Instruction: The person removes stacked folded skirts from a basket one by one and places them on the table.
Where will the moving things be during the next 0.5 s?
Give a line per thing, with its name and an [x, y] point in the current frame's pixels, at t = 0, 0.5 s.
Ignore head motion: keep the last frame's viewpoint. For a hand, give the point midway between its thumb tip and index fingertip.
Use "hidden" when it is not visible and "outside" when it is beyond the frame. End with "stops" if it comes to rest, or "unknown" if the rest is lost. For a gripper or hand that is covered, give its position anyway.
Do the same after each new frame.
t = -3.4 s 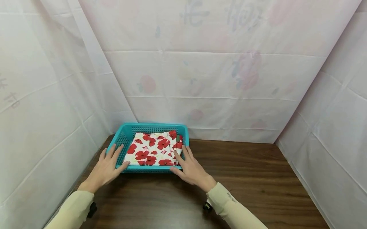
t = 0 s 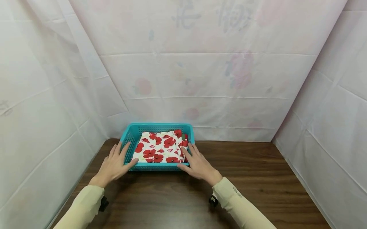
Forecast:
left hand: [127, 151] [130, 135]
right hand: [175, 157] [175, 141]

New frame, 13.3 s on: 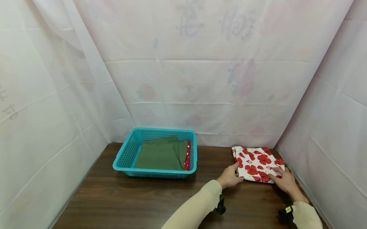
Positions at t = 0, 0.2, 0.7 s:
right hand: [268, 173] [268, 172] [259, 166]

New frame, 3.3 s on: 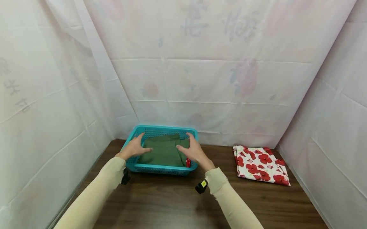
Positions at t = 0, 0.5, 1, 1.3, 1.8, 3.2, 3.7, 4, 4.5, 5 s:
left hand: [142, 141] [141, 146] [141, 152] [142, 153] [142, 152] [148, 155] [149, 156] [149, 152] [150, 157] [149, 147]
right hand: [177, 139] [173, 147] [174, 149] [173, 150] [170, 151] [167, 162] [168, 162] [167, 160] [169, 155] [170, 151]

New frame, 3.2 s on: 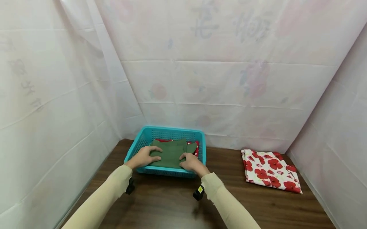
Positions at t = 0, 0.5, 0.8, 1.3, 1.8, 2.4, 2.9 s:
green folded skirt: [171, 154] [171, 155] [171, 155] [172, 154] [172, 151] [177, 145] [183, 142]
left hand: [155, 156] [156, 157] [156, 153] [157, 158] [156, 148] [160, 142] [167, 141]
right hand: [174, 163] [175, 164] [174, 162] [176, 157] [177, 152] [181, 144] [192, 139]

